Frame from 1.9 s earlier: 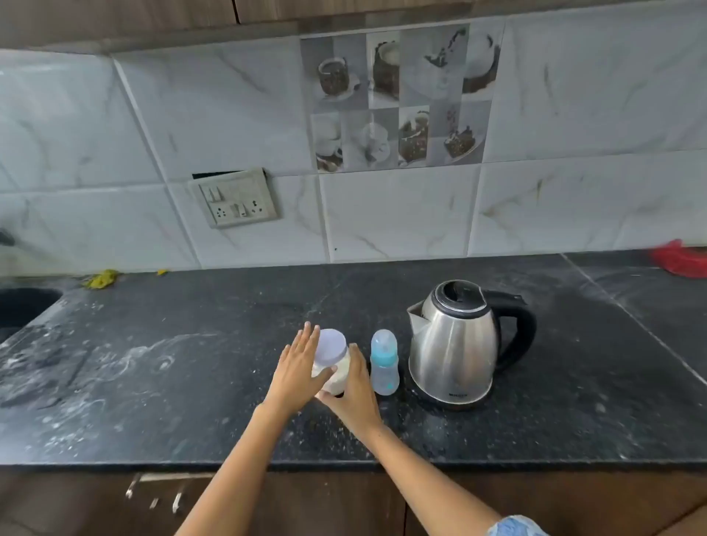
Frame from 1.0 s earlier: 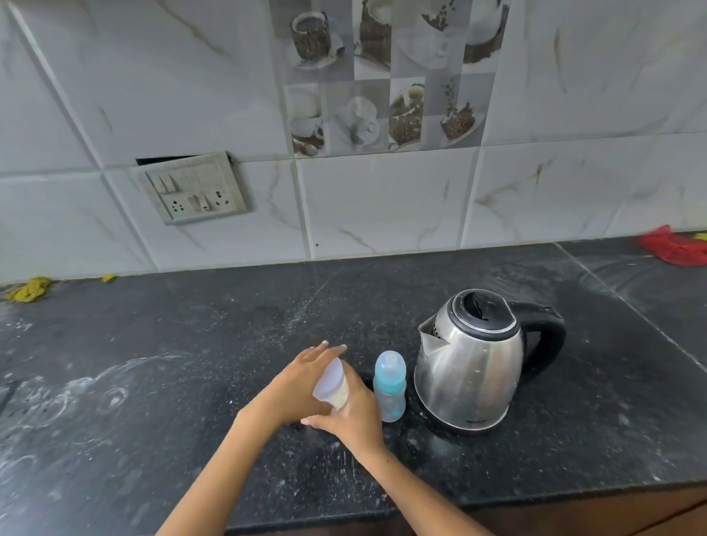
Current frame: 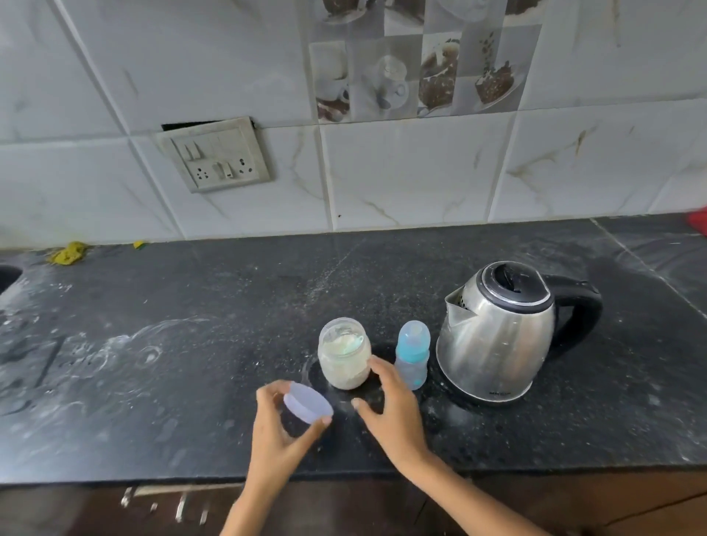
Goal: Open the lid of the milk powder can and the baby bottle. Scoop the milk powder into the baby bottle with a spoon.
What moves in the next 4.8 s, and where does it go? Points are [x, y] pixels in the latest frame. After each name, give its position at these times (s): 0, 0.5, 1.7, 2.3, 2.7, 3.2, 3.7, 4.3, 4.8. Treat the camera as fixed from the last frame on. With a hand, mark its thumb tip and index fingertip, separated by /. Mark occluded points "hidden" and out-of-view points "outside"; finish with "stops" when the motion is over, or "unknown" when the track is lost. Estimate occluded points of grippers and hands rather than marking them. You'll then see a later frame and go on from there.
clear jar of milk powder: [345, 354] [345, 354] [345, 354] [345, 354] [345, 354] [345, 354] [351, 356] [361, 359] [361, 358]
blue baby bottle cap with clear cover: [413, 340] [413, 340] [409, 347] [411, 335] [393, 427] stops
small light-green scoop: [348, 343] [348, 343] [348, 343] [348, 343] [348, 343] [348, 343] [357, 354] [368, 367] [363, 364]
left hand: [331, 419]/[296, 389] [365, 405]/[353, 377] [412, 366]/[412, 316] [419, 356]/[411, 319] [407, 451]/[402, 404] [365, 376]/[316, 335] [376, 371]/[344, 332] [384, 376]/[358, 335] [383, 376]/[356, 335]
right hand: [356, 401]/[371, 359] [402, 386]/[433, 356] [397, 365]/[416, 360] [391, 375]/[415, 360] [429, 396]/[432, 385] [388, 345]/[384, 336] [372, 345]/[374, 349] [419, 363]/[405, 366] [368, 362]/[362, 357]

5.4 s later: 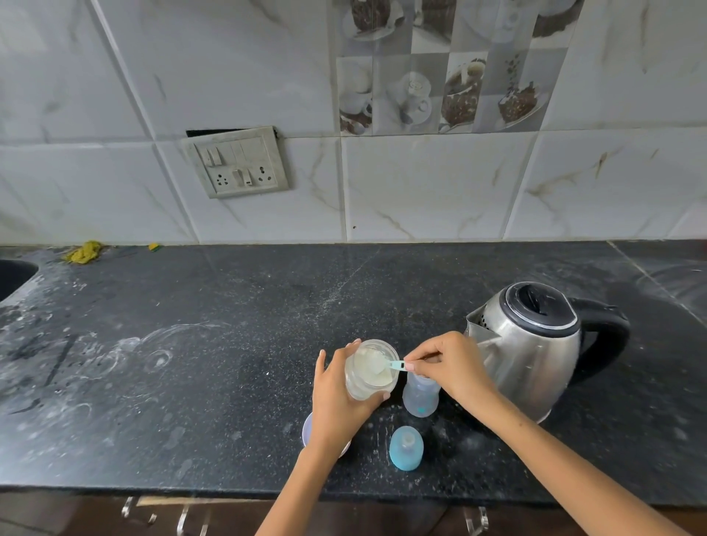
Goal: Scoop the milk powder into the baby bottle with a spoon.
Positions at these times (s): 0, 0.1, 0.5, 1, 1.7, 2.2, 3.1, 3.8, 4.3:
baby bottle: [421, 395] [421, 395] [421, 395] [421, 395] [422, 377] [420, 373] [423, 376] stops
small light-green scoop: [391, 364] [391, 364] [386, 356] [408, 351] [451, 369] [443, 372] [436, 369] [436, 371] [434, 374]
left hand: [393, 388]/[364, 346] [392, 388]/[364, 347] [385, 387]/[358, 344] [380, 379]/[351, 339] [430, 388]/[427, 364] [423, 386]/[416, 349] [431, 391]/[432, 368] stops
right hand: [406, 366]/[403, 361] [405, 363]/[402, 359] [403, 360]/[403, 356] [430, 366]/[430, 357] [468, 387]/[471, 376] [462, 383]/[462, 374] [460, 394]/[451, 383] [461, 401]/[453, 386] [462, 394]/[450, 383]

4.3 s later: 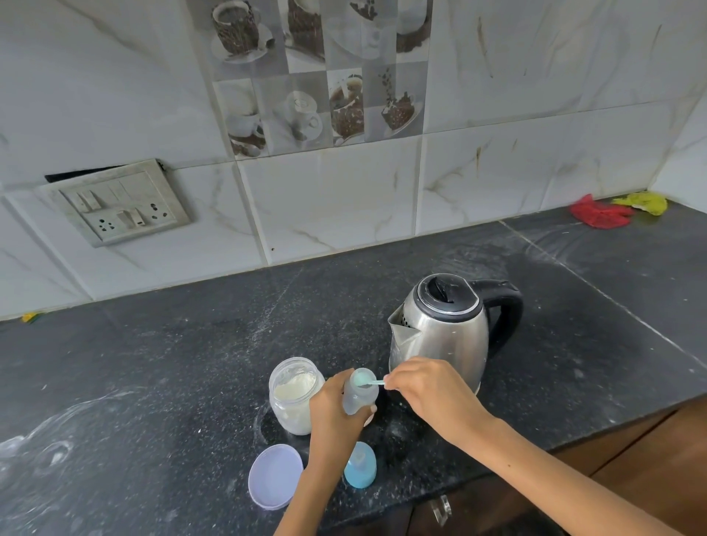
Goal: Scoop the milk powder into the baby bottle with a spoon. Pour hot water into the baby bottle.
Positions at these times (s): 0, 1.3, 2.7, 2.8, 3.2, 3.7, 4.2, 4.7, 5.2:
baby bottle: [360, 393] [359, 411] [376, 386] [376, 383] [377, 379] [373, 374] [369, 372] [365, 372] [363, 372]
small light-green scoop: [372, 382] [303, 380] stops
steel electric kettle: [442, 337] [442, 337] [456, 338] [459, 336] [475, 332] [478, 330] [473, 333] [468, 333] [465, 334]
left hand: [371, 405]/[369, 380] [347, 440]/[330, 415] [390, 396]/[372, 367] [390, 394]/[374, 364] [391, 395]/[369, 370] [387, 390]/[366, 364] [384, 386]/[364, 361] [380, 386]/[361, 359] [378, 384]/[357, 360]
right hand: [399, 395]/[386, 388] [338, 376]/[336, 363] [477, 312]/[471, 280] [473, 307]/[467, 274] [476, 306]/[461, 272] [482, 305]/[465, 272] [469, 308]/[457, 276] [456, 307]/[446, 277] [453, 307]/[441, 277]

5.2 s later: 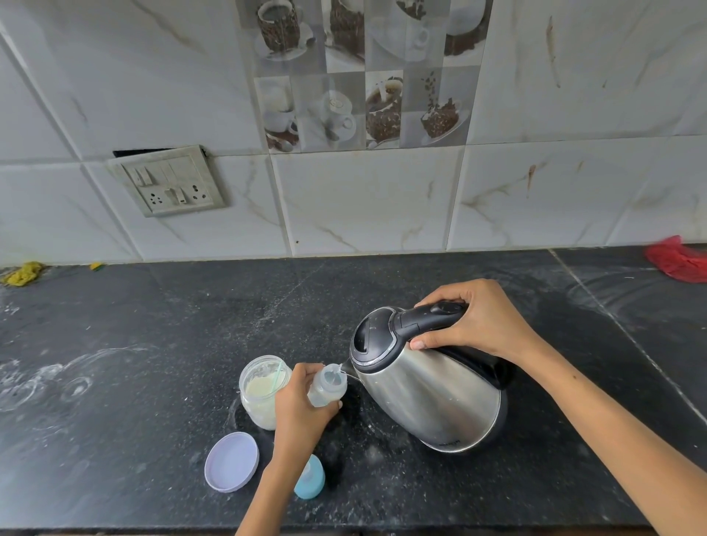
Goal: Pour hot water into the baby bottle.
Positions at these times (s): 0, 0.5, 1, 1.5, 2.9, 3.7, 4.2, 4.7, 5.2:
baby bottle: [327, 387] [325, 385] [327, 385] [325, 386] [328, 388] [334, 389] [350, 384] [344, 388] [303, 408]
steel electric kettle: [423, 379] [421, 380] [420, 380] [418, 380] [419, 380] [424, 380] [446, 378] [440, 370] [432, 367]
left hand: [342, 403]/[325, 373] [339, 401]/[323, 372] [340, 401]/[326, 372] [338, 401]/[325, 374] [343, 403]/[326, 375] [349, 402]/[329, 374] [362, 396]/[342, 368] [356, 399]/[333, 372] [317, 419]/[291, 387]
right hand: [413, 348]/[412, 313] [407, 348]/[406, 314] [406, 348]/[405, 315] [400, 350]/[402, 316] [402, 349]/[403, 316] [413, 350]/[413, 316] [471, 353]/[474, 317] [481, 355]/[491, 329] [445, 366]/[451, 346]

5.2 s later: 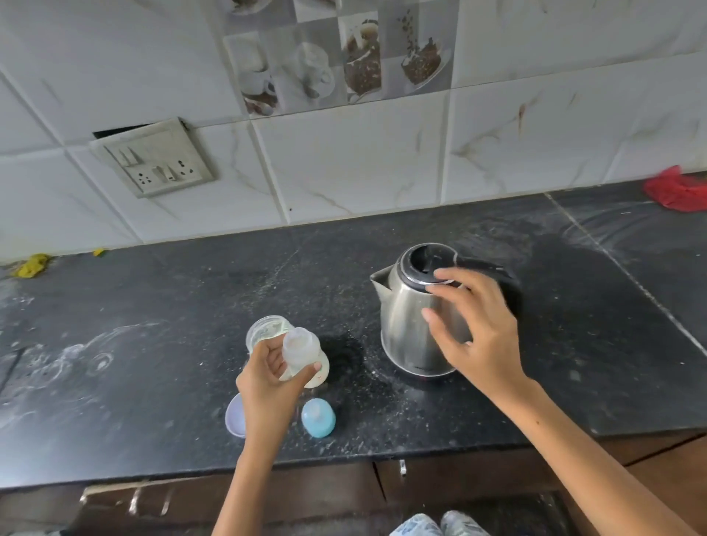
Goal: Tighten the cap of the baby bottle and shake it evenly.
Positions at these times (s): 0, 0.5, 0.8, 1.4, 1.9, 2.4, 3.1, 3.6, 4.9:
baby bottle: [304, 357] [267, 391] [295, 393] [333, 387] [315, 366] [291, 352] [302, 349] [300, 349] [319, 353]
blue baby bottle cap with clear cover: [318, 417] [318, 417] [356, 389] [378, 365] [357, 316] [327, 282] [315, 293] [320, 296] [304, 291]
left hand: [319, 366]/[291, 340] [282, 404]/[256, 373] [309, 405]/[284, 375] [353, 401]/[338, 364] [317, 368]/[321, 339] [275, 336]/[315, 311] [326, 347]/[305, 310] [330, 344]/[304, 311] [309, 315]/[305, 277]
right hand: [431, 305]/[437, 286] [301, 429]/[313, 381] [340, 404]/[354, 367] [366, 374]/[378, 344] [353, 324]/[361, 282] [329, 289]/[330, 250] [301, 331]/[313, 267] [308, 327]/[319, 282] [306, 366]/[329, 307]

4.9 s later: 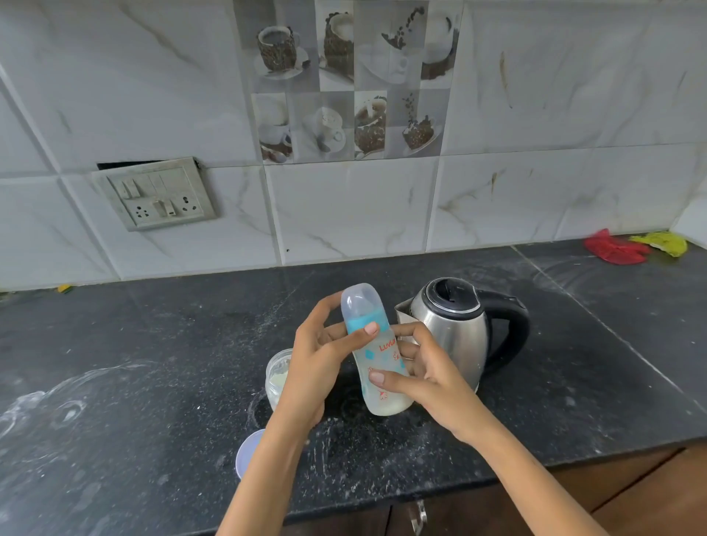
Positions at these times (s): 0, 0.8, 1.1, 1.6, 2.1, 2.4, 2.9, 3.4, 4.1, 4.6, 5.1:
baby bottle: [381, 370] [384, 411] [384, 417] [379, 426] [380, 416] [390, 403] [403, 391] [389, 445] [394, 421] [392, 429] [413, 384]
blue baby bottle cap with clear cover: [363, 311] [413, 347] [414, 354] [403, 355] [409, 352] [422, 348] [440, 349] [407, 376] [418, 360] [416, 367] [453, 351]
left hand: [376, 331]/[366, 298] [376, 450]/[366, 421] [374, 448]/[364, 420] [372, 454]/[358, 421] [374, 464]/[361, 429] [372, 460]/[361, 429] [367, 447]/[362, 423] [368, 455]/[361, 425] [369, 450]/[359, 424] [368, 457]/[361, 421] [370, 450]/[363, 422]
right hand: [370, 383]/[381, 329] [394, 396]/[430, 315] [386, 412]/[421, 329] [389, 421]/[413, 330] [389, 415]/[415, 337] [393, 416]/[418, 339] [405, 398]/[438, 335] [393, 424]/[421, 345] [394, 411]/[421, 343] [395, 422]/[421, 349] [414, 384]/[447, 336]

